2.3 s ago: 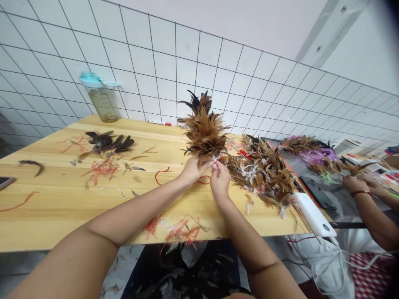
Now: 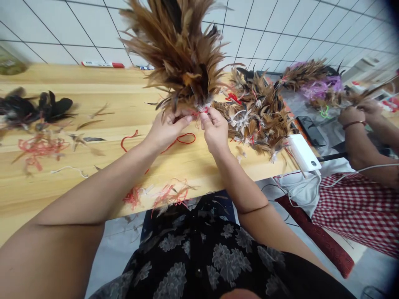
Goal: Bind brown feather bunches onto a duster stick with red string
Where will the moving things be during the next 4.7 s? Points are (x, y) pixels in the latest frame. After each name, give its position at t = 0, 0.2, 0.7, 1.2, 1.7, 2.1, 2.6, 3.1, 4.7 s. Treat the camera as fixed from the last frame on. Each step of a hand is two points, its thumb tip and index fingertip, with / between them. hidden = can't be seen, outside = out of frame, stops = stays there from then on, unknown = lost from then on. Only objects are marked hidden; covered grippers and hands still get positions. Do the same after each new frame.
brown feather duster on a stick: (184, 54) (219, 44) (246, 54) (228, 47) (197, 59) (205, 58) (203, 57) (190, 57) (167, 57)
red string: (175, 141) (175, 141) (203, 127) (195, 134) stops
small brown feather bunch: (171, 106) (171, 106) (171, 106) (183, 100) (190, 109) (186, 94) (198, 102) (205, 111) (186, 106)
left hand: (197, 119)/(196, 119) (190, 121)/(190, 118) (202, 117)/(201, 120) (200, 106)/(196, 107) (228, 120)/(216, 119) (207, 106)/(198, 109) (218, 115)/(207, 114) (218, 122)/(208, 116) (205, 107)/(196, 109)
right hand: (197, 105)/(196, 112) (219, 99)/(212, 109) (240, 96)/(228, 107) (228, 100)/(219, 109) (213, 114)/(210, 111) (220, 112)/(215, 108) (217, 111)/(212, 110) (218, 110)/(214, 108) (199, 114)/(200, 105)

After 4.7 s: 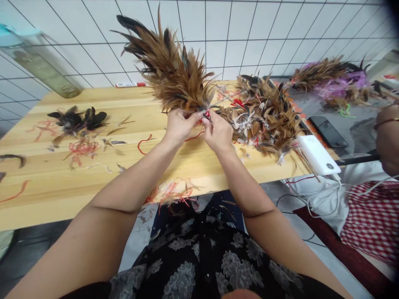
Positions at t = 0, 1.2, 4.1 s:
brown feather duster on a stick: (173, 73) (199, 57) hidden
red string: (150, 143) (176, 124) (176, 124)
left hand: (206, 111)/(199, 114) (217, 129)/(214, 123) (217, 134)/(210, 139)
right hand: (202, 118)/(204, 111) (217, 108)/(213, 117) unknown

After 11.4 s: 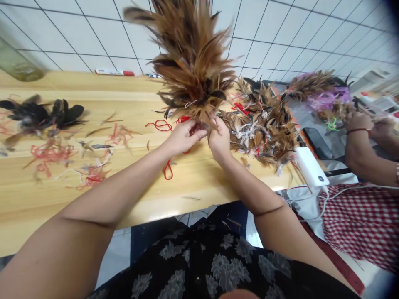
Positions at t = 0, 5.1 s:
red string: (168, 133) (181, 145)
left hand: (206, 133)/(203, 131) (219, 94)/(227, 96)

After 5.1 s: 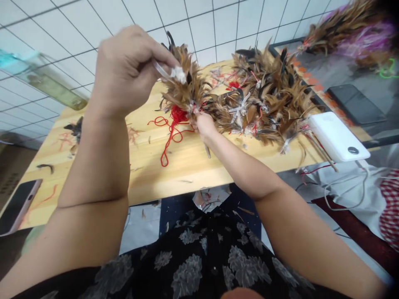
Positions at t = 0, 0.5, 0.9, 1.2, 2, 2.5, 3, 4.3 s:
brown feather duster on a stick: hidden (160, 72) (154, 68) (149, 67) (140, 63) (154, 59) (164, 37) (160, 79)
red string: (173, 129) (173, 129) (173, 129) (173, 129) (173, 129) (173, 129) (173, 129) (160, 145)
white frayed tie strip: (175, 74) (185, 115) (183, 115) (182, 115) (183, 120) (188, 110) (196, 105) hidden
left hand: (169, 68)/(181, 69) (181, 112)/(183, 113) (179, 111)/(178, 109) (178, 113)/(175, 109) (176, 113)/(174, 103) (135, 68)/(100, 40) (187, 119)/(189, 103) (184, 108)/(186, 114)

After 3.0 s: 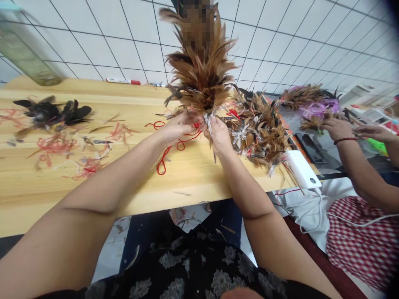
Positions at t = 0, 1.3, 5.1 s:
brown feather duster on a stick: (201, 65) (180, 92) (208, 74)
red string: (176, 141) (162, 151) (189, 128)
left hand: (198, 132)/(200, 118) (198, 123)/(196, 127) (191, 108)/(182, 123)
right hand: (205, 106)/(202, 122) (210, 123)/(211, 120) (215, 111)/(208, 120)

